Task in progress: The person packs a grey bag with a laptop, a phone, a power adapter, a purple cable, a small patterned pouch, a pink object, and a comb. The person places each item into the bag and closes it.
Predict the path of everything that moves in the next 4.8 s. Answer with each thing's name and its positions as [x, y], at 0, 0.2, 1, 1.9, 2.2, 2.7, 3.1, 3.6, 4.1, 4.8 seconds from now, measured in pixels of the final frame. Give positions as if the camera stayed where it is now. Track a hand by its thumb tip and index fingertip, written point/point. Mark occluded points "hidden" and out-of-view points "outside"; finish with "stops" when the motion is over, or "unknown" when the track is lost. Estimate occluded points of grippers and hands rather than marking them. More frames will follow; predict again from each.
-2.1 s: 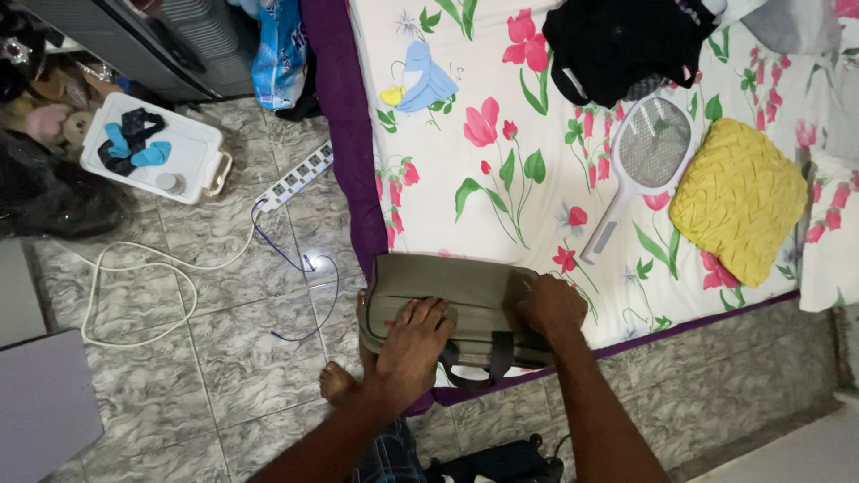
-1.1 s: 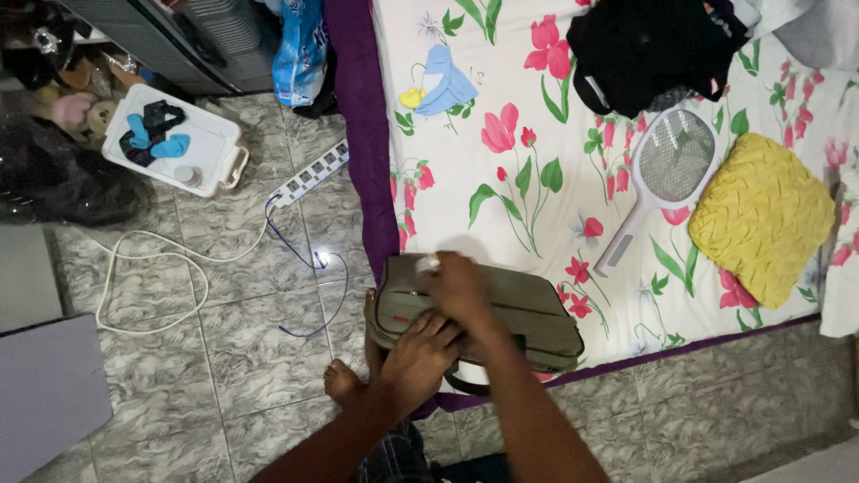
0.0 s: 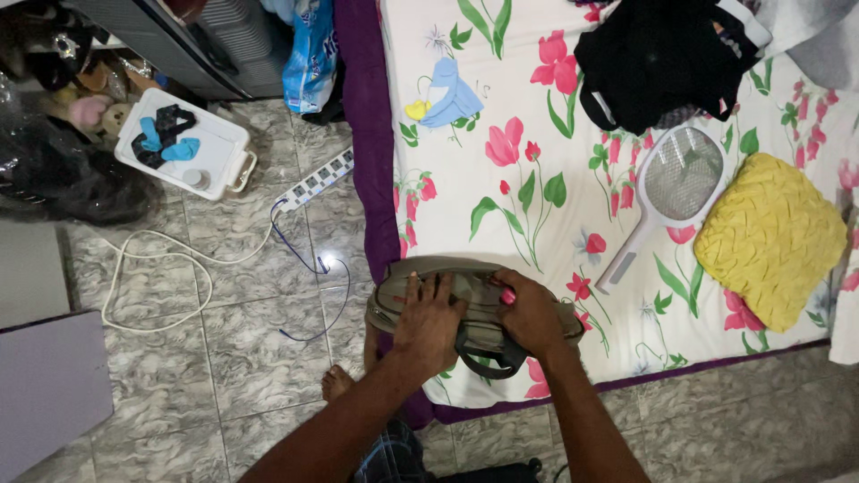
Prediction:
grey laptop bag: [472, 311] [473, 308] [471, 282] [447, 238] [429, 216] [429, 216] [429, 216] [429, 216] [429, 216] [462, 273]
small pink object: [507, 297] [470, 277] [480, 255] hidden hidden hidden hidden hidden hidden hidden
orange comb: hidden hidden hidden hidden outside outside outside outside [323, 198] [450, 293]
left hand: [442, 347]/[460, 302] [445, 345]/[456, 303] [442, 283]/[432, 255] [256, 357]/[245, 326] [179, 384]/[161, 360] outside outside outside [156, 341]/[164, 325] [422, 228]/[418, 196]
right hand: [501, 307]/[494, 273] [495, 310]/[487, 272] [469, 328]/[485, 281] [435, 212]/[438, 174] [278, 265]/[254, 221] outside outside outside [355, 201]/[354, 205] [475, 305]/[474, 302]

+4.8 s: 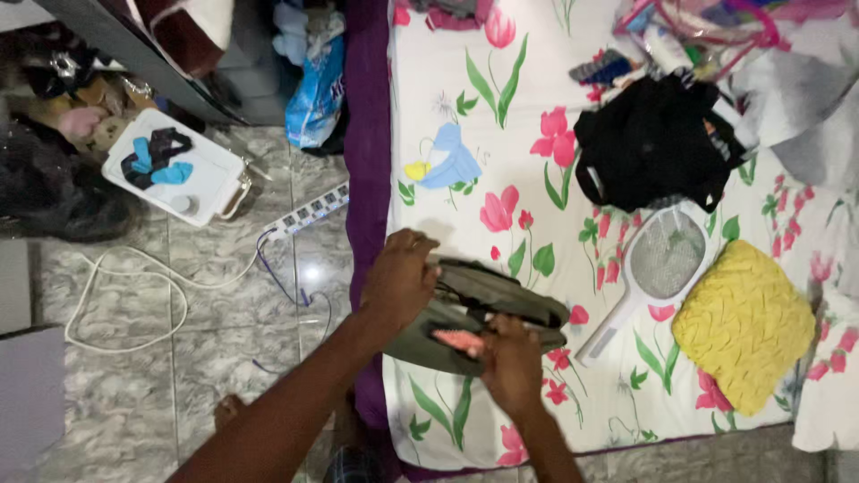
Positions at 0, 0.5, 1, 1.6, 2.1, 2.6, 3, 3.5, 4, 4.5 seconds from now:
grey laptop bag: [467, 315] [477, 346] [468, 368] [455, 373] [456, 376] [469, 379] [464, 375] [467, 381] stops
orange comb: [460, 341] [509, 400] [545, 357] [473, 359] [473, 348] hidden hidden hidden hidden hidden
left hand: [435, 274]/[433, 243] [462, 355]/[465, 300] [429, 419]/[458, 421] [423, 430]/[460, 414] [399, 365]/[387, 344] [392, 374]/[388, 342] [392, 369]/[383, 340] [399, 375]/[405, 348] stops
right hand: [479, 349]/[478, 346] [498, 402]/[495, 393] [546, 352]/[532, 344] [482, 364]/[483, 358] [485, 348]/[492, 350] [395, 342]/[417, 340] [437, 341]/[450, 338] [463, 354]/[466, 348] [424, 351]/[445, 350] [432, 351]/[443, 350]

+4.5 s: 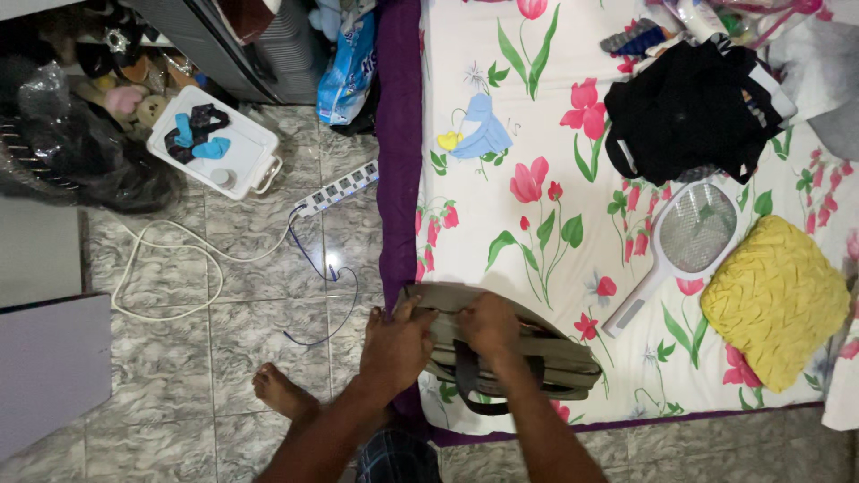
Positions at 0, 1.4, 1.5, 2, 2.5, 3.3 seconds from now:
grey laptop bag: [499, 343] [474, 286] [484, 285] [452, 264] hidden hidden
left hand: [427, 342]/[432, 312] [392, 327]/[375, 278] [358, 338]/[344, 297] [217, 382]/[200, 355] outside outside
right hand: [458, 318]/[468, 318] [554, 250]/[564, 256] [556, 249]/[571, 248] [360, 258]/[357, 226] outside outside

